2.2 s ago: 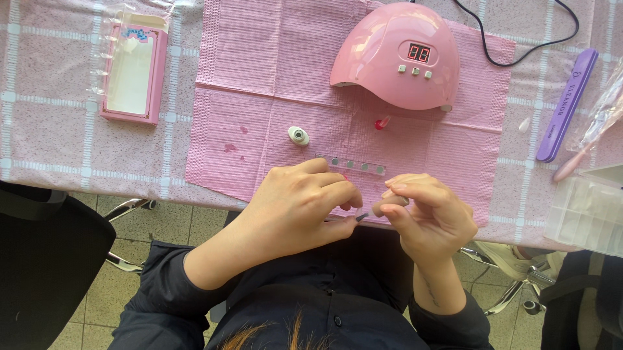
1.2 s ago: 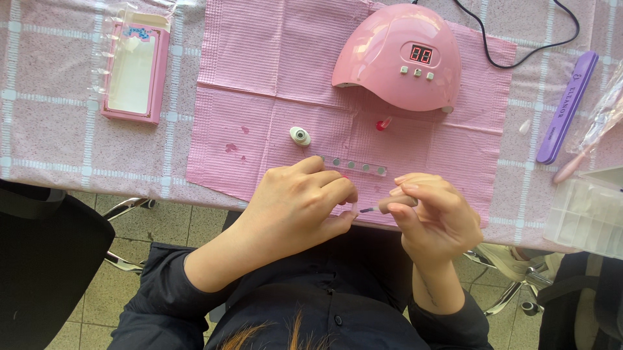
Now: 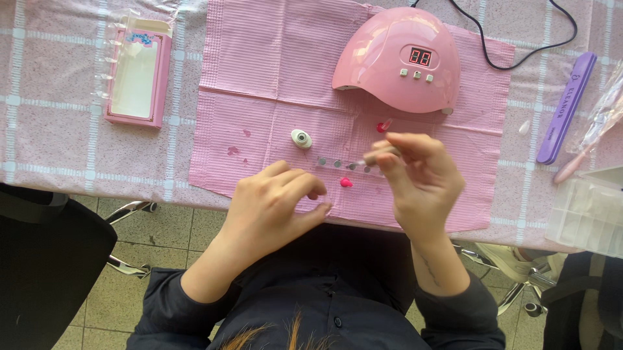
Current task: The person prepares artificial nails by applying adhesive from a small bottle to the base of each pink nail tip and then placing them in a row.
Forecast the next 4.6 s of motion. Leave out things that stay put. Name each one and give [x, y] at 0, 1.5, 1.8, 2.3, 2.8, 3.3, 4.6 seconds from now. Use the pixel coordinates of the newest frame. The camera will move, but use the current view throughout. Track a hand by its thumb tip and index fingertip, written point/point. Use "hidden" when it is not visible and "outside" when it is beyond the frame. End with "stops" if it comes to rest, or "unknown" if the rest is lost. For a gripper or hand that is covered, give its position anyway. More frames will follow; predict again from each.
bottle cap with applicator brush: [382, 155] [301, 134] stops
left hand: [324, 203]/[317, 195] [304, 184]/[296, 179] [318, 189]/[311, 179] [347, 187]/[336, 180] [349, 186]/[338, 181] [346, 184]/[338, 180] [346, 187]/[333, 182]
right hand: [376, 158]/[390, 138] [296, 143]/[289, 126] [339, 148]/[334, 128] [347, 187]/[348, 180] [365, 193]/[367, 176] [359, 190]/[364, 163] [352, 191]/[361, 164]

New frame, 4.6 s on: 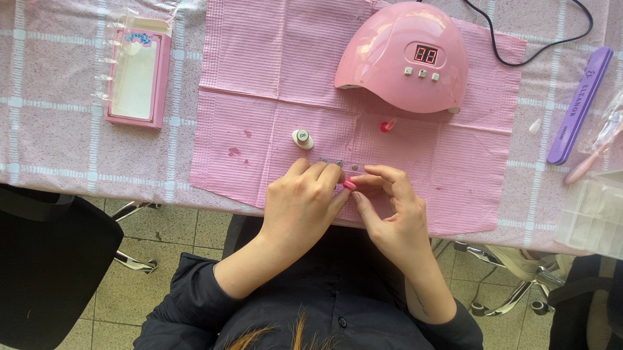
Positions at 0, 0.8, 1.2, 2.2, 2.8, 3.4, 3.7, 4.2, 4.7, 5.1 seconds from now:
pink UV nail lamp: [405, 57] [405, 57] [405, 57] [405, 57] [405, 57] [405, 57] [405, 57] [410, 59] [427, 36] [445, 21]
pink nail stand: [349, 185] [349, 184] [348, 184] [383, 163] [413, 134] stops
left hand: [347, 189]/[334, 185] [340, 189]/[334, 185] [340, 187]/[333, 184] [320, 188]/[312, 183] [329, 195]/[329, 181] [308, 189]/[301, 170] [332, 104]/[327, 51] [364, 106]/[412, 19] [377, 65]/outside [409, 42]/outside
right hand: [353, 194]/[363, 167] [350, 187]/[366, 167] [350, 187]/[366, 165] [383, 164]/[419, 160] [415, 132]/[446, 134] [414, 144]/[451, 134] [465, 137]/[484, 129] [447, 113]/[473, 74] [462, 90]/[504, 40] [502, 78]/[555, 40]

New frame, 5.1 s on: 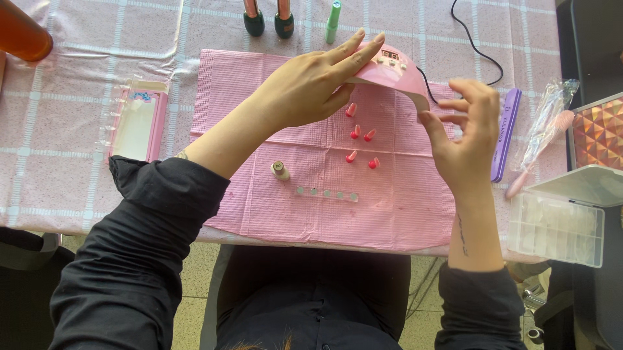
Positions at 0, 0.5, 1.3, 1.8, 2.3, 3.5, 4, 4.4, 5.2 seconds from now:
pink nail stand with nail tip: [369, 136] [369, 136] [368, 132] [390, 136] [380, 198] [342, 191] stops
left hand: [354, 89]/[380, 40] [342, 79]/[372, 24] [341, 80]/[369, 23] [344, 79]/[368, 24] [341, 78]/[366, 27] [340, 81]/[365, 28] [342, 80]/[366, 28] [338, 78]/[367, 27] [338, 78]/[364, 20]
right hand: [421, 111]/[451, 84] [410, 156]/[377, 142] [397, 161]/[364, 138] [429, 175]/[385, 142] [416, 224]/[379, 201] [384, 211]/[339, 197] [379, 211]/[340, 199] [423, 164]/[389, 152] [391, 158]/[353, 138]

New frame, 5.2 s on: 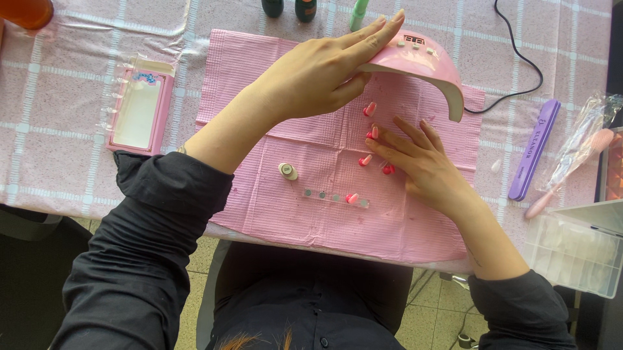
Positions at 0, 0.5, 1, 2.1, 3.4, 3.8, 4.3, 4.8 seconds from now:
pink UV nail lamp: [412, 62] [410, 62] [409, 64] [406, 67] [403, 77] [404, 73] [398, 78] [401, 72]
pink nail stand with nail tip: [372, 134] [373, 134] [407, 168] [318, 194] stops
left hand: [361, 79]/[399, 17] [363, 78]/[398, 18] [359, 79]/[398, 21] [362, 84]/[394, 26] [365, 98]/[385, 48] [364, 89]/[386, 37] [356, 97]/[377, 54] [359, 90]/[378, 43]
right hand: [407, 166]/[369, 142] [397, 165]/[370, 141] [435, 190]/[407, 173] [355, 221]/[318, 201] [418, 188]/[416, 175] [410, 147]/[397, 139] [406, 169]/[402, 161] [391, 170]/[395, 168]

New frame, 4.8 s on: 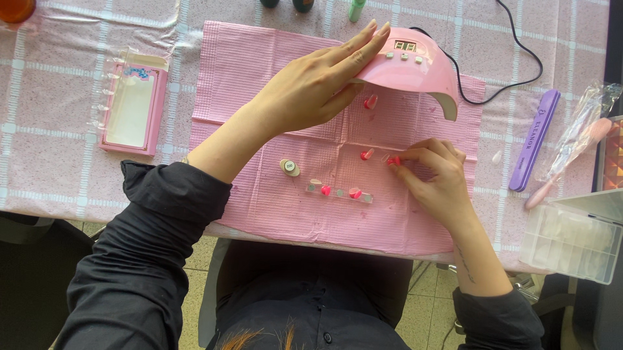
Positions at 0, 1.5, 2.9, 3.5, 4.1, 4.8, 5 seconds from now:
pink UV nail lamp: [406, 64] [412, 61] [393, 91] [387, 89] stops
pink nail stand: [394, 160] [397, 118] hidden hidden hidden hidden hidden
translucent artificial nail tip: [386, 158] hidden [411, 177] [384, 232] [366, 255] [345, 262] [341, 264]
left hand: [362, 83]/[383, 35] [366, 83]/[391, 30] [341, 120]/[391, 65] [390, 251]/[390, 217] [368, 257]/[371, 253] [340, 267]/[349, 267] [338, 268]/[337, 269]
right hand: [394, 165]/[398, 163] [408, 161]/[383, 154] [419, 178]/[413, 173] [389, 226]/[375, 232] [376, 251]/[362, 251] [356, 261]/[344, 264] [353, 266]/[342, 266]

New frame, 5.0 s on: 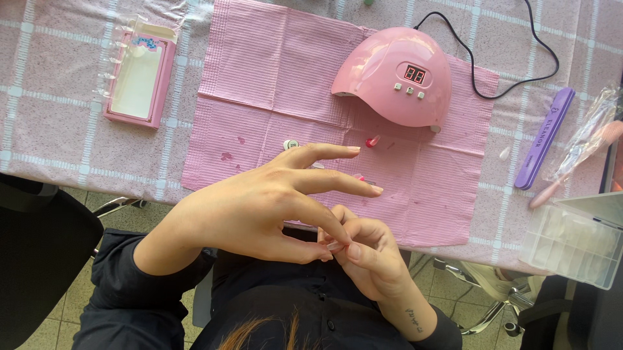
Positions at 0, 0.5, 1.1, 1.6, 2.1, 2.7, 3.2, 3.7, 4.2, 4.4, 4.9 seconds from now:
bottle cap with applicator brush: [292, 145] [292, 145] [292, 145] [292, 145] [292, 145] [292, 145] [286, 144] [297, 139] [306, 134] [306, 132] [318, 131]
translucent artificial nail tip: [335, 246] [333, 249] [335, 248] [350, 231] [338, 233] [263, 199] [256, 177] [260, 167] [262, 166] [265, 168] [273, 168]
left hand: [331, 248]/[331, 250] [338, 259]/[316, 252] [337, 254]/[325, 250] [345, 238]/[346, 208] [334, 240]/[334, 225] [260, 197]/[268, 194] [252, 170]/[263, 175] [251, 159]/[266, 159] [255, 160]/[274, 159] [258, 163]/[276, 160] [267, 164]/[281, 154]
right hand: [348, 249]/[336, 249] [344, 255]/[331, 247] [343, 251]/[336, 247] [355, 237]/[356, 230] [342, 236]/[346, 231] [307, 172]/[313, 145] [283, 154]/[280, 141] [290, 148]/[287, 131] [298, 143]/[295, 130] [297, 140]/[297, 130] [306, 138]/[307, 126]

